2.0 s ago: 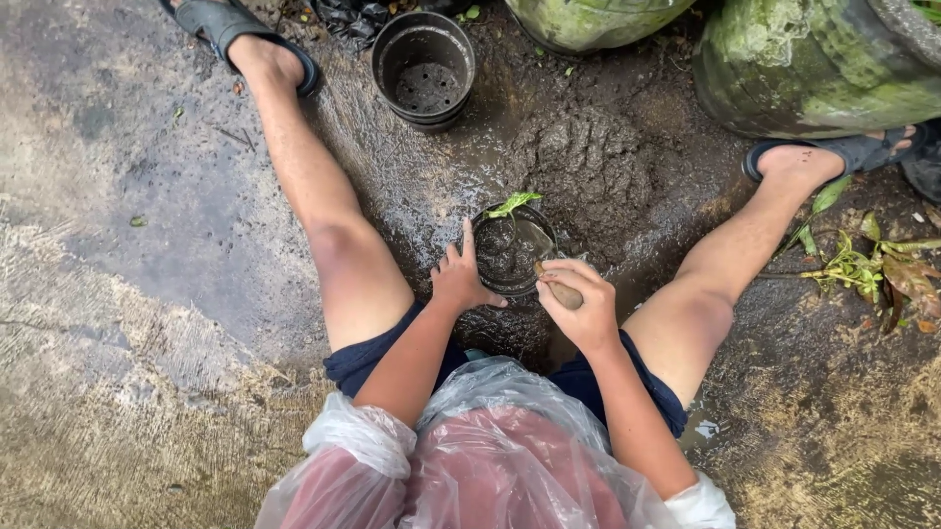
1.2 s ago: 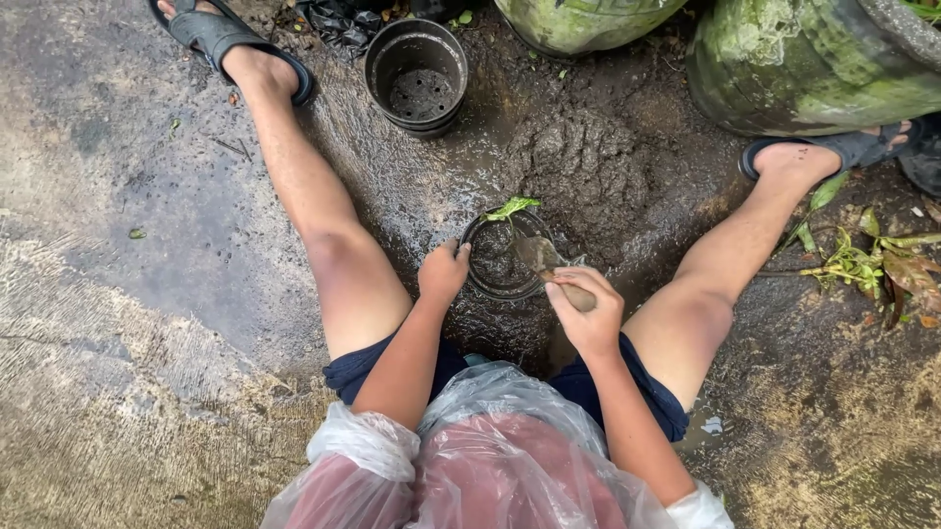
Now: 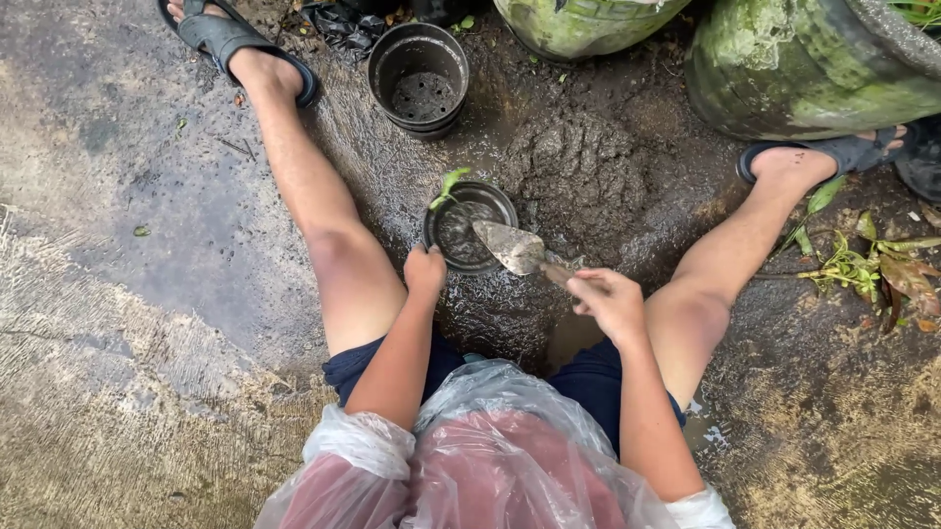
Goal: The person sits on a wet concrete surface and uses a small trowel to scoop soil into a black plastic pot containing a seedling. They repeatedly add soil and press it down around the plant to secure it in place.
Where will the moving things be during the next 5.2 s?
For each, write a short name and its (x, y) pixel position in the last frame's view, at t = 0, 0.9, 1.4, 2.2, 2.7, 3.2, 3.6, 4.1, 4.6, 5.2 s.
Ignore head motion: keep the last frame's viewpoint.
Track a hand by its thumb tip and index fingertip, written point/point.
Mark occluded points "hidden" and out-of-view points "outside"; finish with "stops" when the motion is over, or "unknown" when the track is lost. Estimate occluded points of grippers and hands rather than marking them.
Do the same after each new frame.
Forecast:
small trowel with wooden handle: (535, 259) (515, 267) (519, 243) (518, 237) (561, 254) (560, 299) (541, 290) (536, 284) (537, 284) (526, 277)
black plastic pot with soil: (470, 226) (436, 194) (435, 196) (440, 204) (459, 216) (504, 249) stops
green seedling: (447, 187) (393, 171) (393, 175) (400, 183) (425, 186) (497, 207) stops
left hand: (433, 248)/(425, 249) (424, 227)/(399, 232) (421, 233)/(417, 236) (425, 238)/(421, 241) (443, 247)/(420, 240) (477, 265)/(455, 253) (463, 239)/(459, 229) stops
right hand: (566, 283)/(576, 276) (509, 286)/(508, 297) (522, 252)/(520, 266) (520, 249)/(517, 261) (563, 278)/(566, 280) (569, 323)/(575, 317) (548, 315)/(558, 309) (558, 322)/(558, 297) (555, 319)/(551, 295) (524, 288)/(528, 278)

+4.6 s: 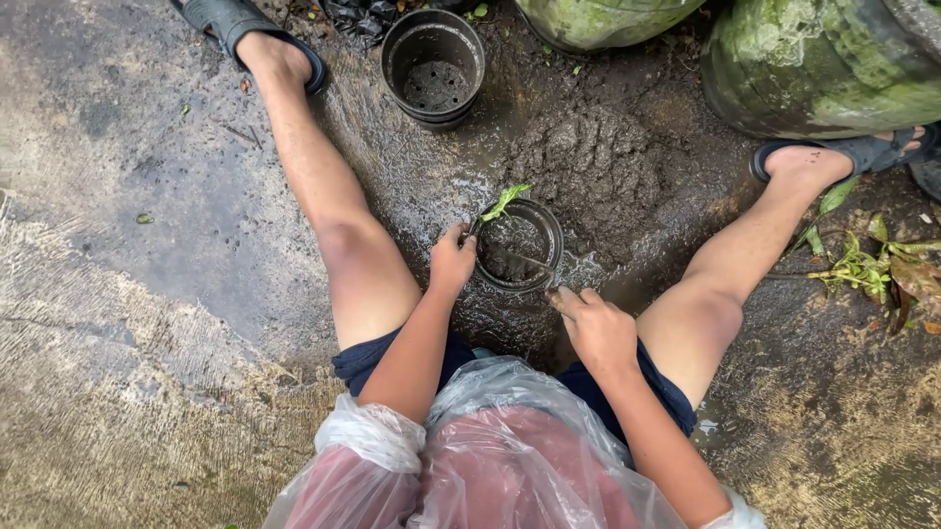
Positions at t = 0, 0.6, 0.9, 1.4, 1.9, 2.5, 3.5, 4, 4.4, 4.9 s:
small trowel with wooden handle: (547, 279) (536, 272) (536, 289) (529, 289) (530, 289) (526, 284) (538, 293) (549, 285) (538, 289) (526, 286)
right hand: (565, 315)/(561, 291) (535, 284)/(539, 274) (538, 310)/(539, 296) (531, 313)/(529, 297) (528, 309)/(527, 295) (522, 305)/(526, 290) (540, 316)/(538, 303) (554, 306)/(552, 296) (538, 310)/(539, 300) (528, 309)/(527, 294)

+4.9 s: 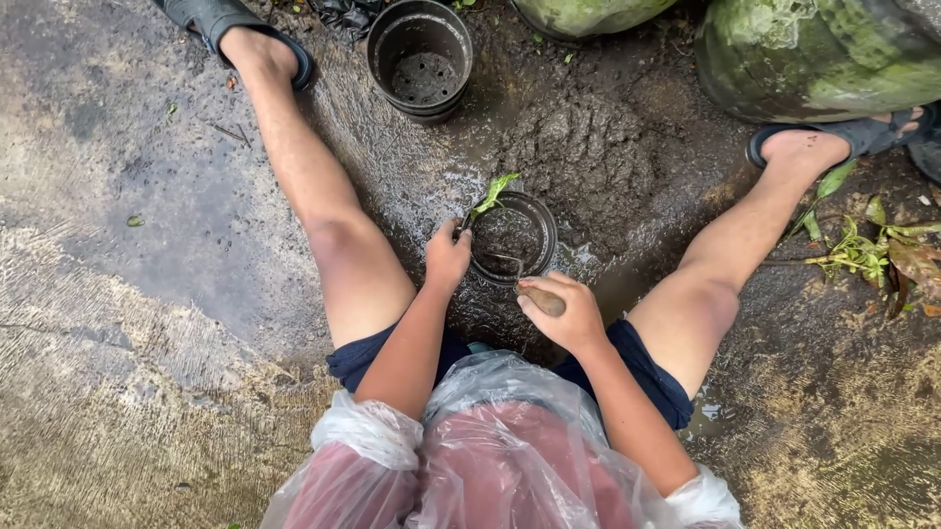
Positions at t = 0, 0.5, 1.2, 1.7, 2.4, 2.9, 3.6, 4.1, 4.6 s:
small trowel with wooden handle: (522, 281) (527, 282) (532, 285) (514, 279) (505, 271) (553, 284) stops
right hand: (525, 303)/(524, 289) (527, 300)/(529, 290) (532, 297)/(529, 295) (510, 295)/(511, 285) (502, 292)/(505, 278) (548, 294)/(552, 288) (552, 302)/(554, 287) (542, 300)/(544, 293) (555, 300)/(554, 287)

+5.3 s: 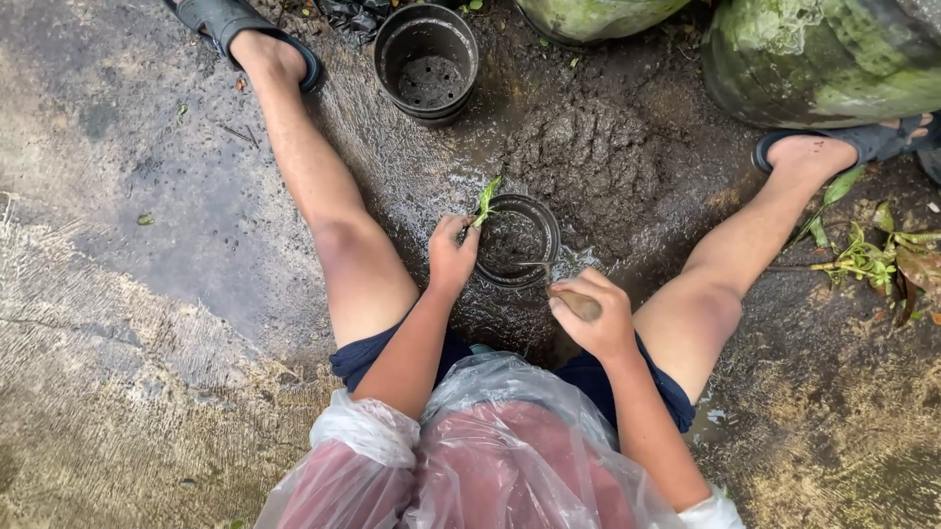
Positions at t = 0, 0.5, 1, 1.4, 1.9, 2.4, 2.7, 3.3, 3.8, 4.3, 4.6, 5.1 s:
right hand: (551, 302)/(551, 292) (572, 304)/(568, 293) (556, 295)/(555, 285) (562, 298)/(564, 290) (549, 298)/(551, 289) (558, 289)/(560, 280) (559, 288)/(562, 278) (560, 293)/(563, 283) (560, 289)/(563, 278) (561, 291)/(562, 284) (561, 288)/(563, 278) (568, 292)/(569, 283)

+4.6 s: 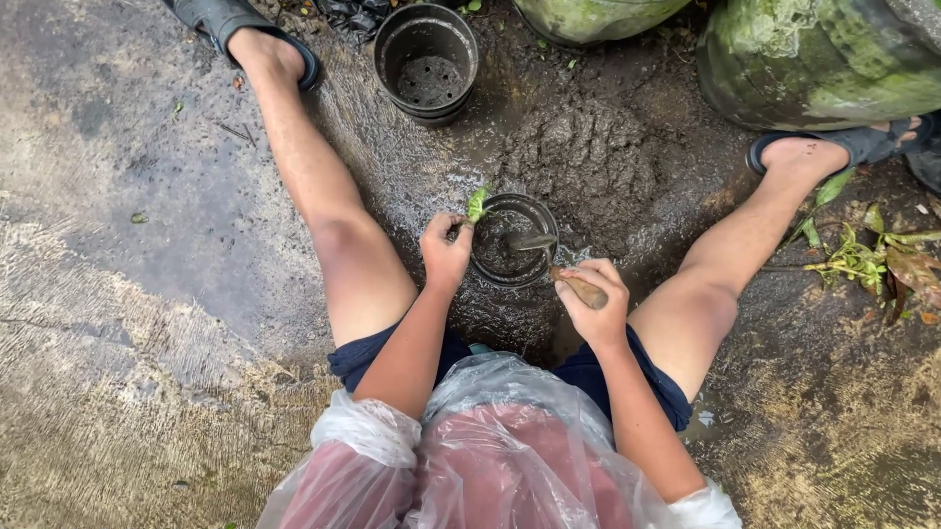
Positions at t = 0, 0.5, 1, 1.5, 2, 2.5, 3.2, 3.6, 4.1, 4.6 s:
small trowel with wooden handle: (553, 266) (558, 272) (549, 279) (532, 285) (539, 283) (533, 281) (518, 282) (533, 288) (552, 280) (559, 281)
green seedling: (476, 206) (478, 205) (476, 206) (485, 199) (470, 217) (471, 213) (474, 216) (473, 200) (479, 191) (486, 182)
left hand: (466, 226)/(466, 224) (467, 226)/(466, 224) (465, 226)/(464, 224) (470, 236)/(459, 231) (489, 244)/(462, 240) (475, 238)/(463, 233) (475, 239)/(465, 229) (469, 228)/(454, 221) stops
right hand: (560, 286)/(562, 276) (567, 290)/(569, 281) (557, 292)/(558, 286) (529, 300)/(538, 292) (538, 294)/(545, 291) (531, 291)/(541, 287) (512, 307)/(519, 301) (533, 307)/(537, 303) (561, 306)/(561, 303) (568, 311)/(566, 313)

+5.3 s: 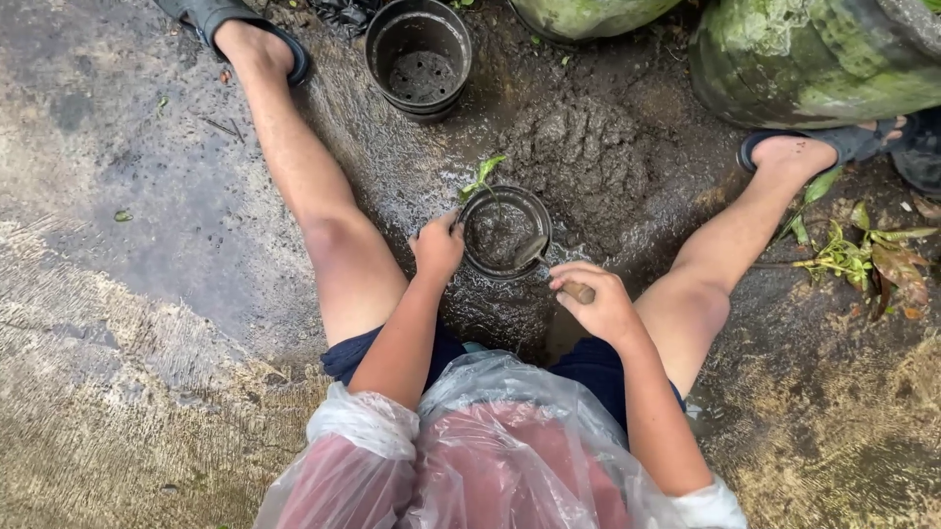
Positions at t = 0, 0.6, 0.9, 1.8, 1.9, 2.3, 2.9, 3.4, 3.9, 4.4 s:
small trowel with wooden handle: (550, 269) (552, 271) (557, 266) (539, 252) (542, 257) (535, 255) stops
green seedling: (481, 179) (485, 175) (463, 179) (467, 191) (467, 193) (452, 200) stops
left hand: (457, 226)/(456, 213) (481, 230)/(506, 205) (476, 223)/(486, 207) (479, 222)/(480, 230) (480, 223)/(481, 230) (480, 225)/(481, 231) (480, 224)/(483, 229) (479, 226)/(482, 231) (481, 230)/(480, 234) (481, 235)/(481, 237)
right hand: (559, 299)/(556, 290) (554, 298)/(555, 287) (557, 287)/(563, 281) (533, 272)/(552, 260) (537, 272)/(556, 262) (529, 274)/(549, 265) (532, 278)/(541, 270) (533, 274)/(541, 260) stops

